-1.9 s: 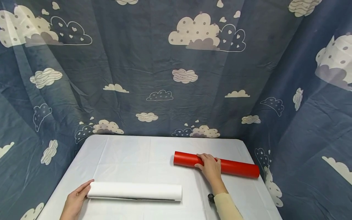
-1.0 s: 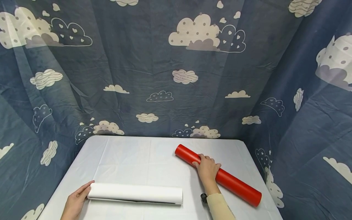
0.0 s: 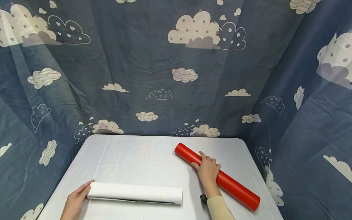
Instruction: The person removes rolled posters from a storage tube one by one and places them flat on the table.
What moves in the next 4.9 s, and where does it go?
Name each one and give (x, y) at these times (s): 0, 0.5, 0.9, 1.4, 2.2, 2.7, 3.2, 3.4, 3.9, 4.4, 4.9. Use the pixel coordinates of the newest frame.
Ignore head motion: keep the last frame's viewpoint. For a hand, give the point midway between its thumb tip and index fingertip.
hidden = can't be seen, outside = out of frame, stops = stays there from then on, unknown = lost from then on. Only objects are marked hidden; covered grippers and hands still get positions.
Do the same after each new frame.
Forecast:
red storage tube: (215, 175) (215, 175) (215, 174) (215, 174) (211, 169) (201, 159) (192, 151) (189, 149) (182, 143) (175, 140) (166, 139)
right hand: (201, 157) (224, 163) (246, 178) (253, 193) (249, 186) (238, 172) (227, 159) (224, 155) (216, 146) (208, 139) (199, 137)

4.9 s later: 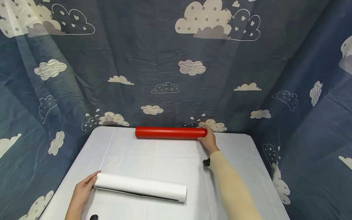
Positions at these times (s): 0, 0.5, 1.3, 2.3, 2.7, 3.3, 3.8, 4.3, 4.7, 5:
racing poster with white back: (140, 187) (140, 187) (140, 187) (140, 185) (140, 184) (141, 184) (147, 181) (157, 181) (164, 180) (167, 179)
left hand: (105, 171) (106, 171) (105, 171) (106, 171) (107, 167) (140, 177) (149, 177) (163, 181) (172, 181) (176, 178)
right hand: (205, 132) (205, 131) (207, 138) (171, 194) (174, 192) (176, 188) (184, 170) (179, 165) (177, 161) (177, 159)

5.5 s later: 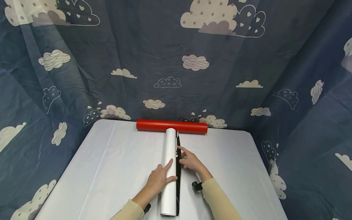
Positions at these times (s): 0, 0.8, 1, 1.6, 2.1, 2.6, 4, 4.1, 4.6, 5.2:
left hand: (180, 167) (176, 171) (176, 171) (175, 172) (174, 171) (174, 173) (170, 171) (170, 171) (169, 172) (166, 172)
right hand: (183, 153) (183, 161) (184, 161) (189, 162) (193, 162) (195, 161) (203, 163) (203, 163) (206, 162) (209, 162)

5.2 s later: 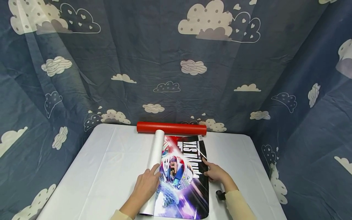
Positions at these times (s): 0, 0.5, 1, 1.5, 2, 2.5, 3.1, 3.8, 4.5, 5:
left hand: (165, 175) (163, 176) (160, 175) (157, 176) (155, 173) (152, 173) (148, 173) (146, 174) (141, 175) (136, 171)
right hand: (208, 165) (211, 165) (213, 166) (215, 166) (216, 166) (217, 166) (218, 165) (221, 167) stops

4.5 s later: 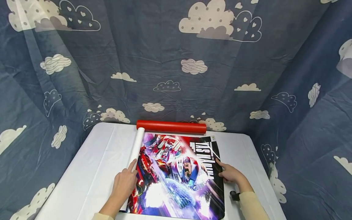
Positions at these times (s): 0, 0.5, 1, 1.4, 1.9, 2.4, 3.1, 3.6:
racing poster with white back: (174, 171) (172, 171) (170, 171) (168, 171) (165, 171) (165, 171) (166, 165) (165, 160)
left hand: (141, 174) (137, 170) (132, 169) (129, 166) (121, 160) (120, 161) (114, 157) (109, 152)
right hand: (222, 166) (223, 166) (223, 166) (223, 166) (223, 166) (220, 165) (228, 164) (233, 161)

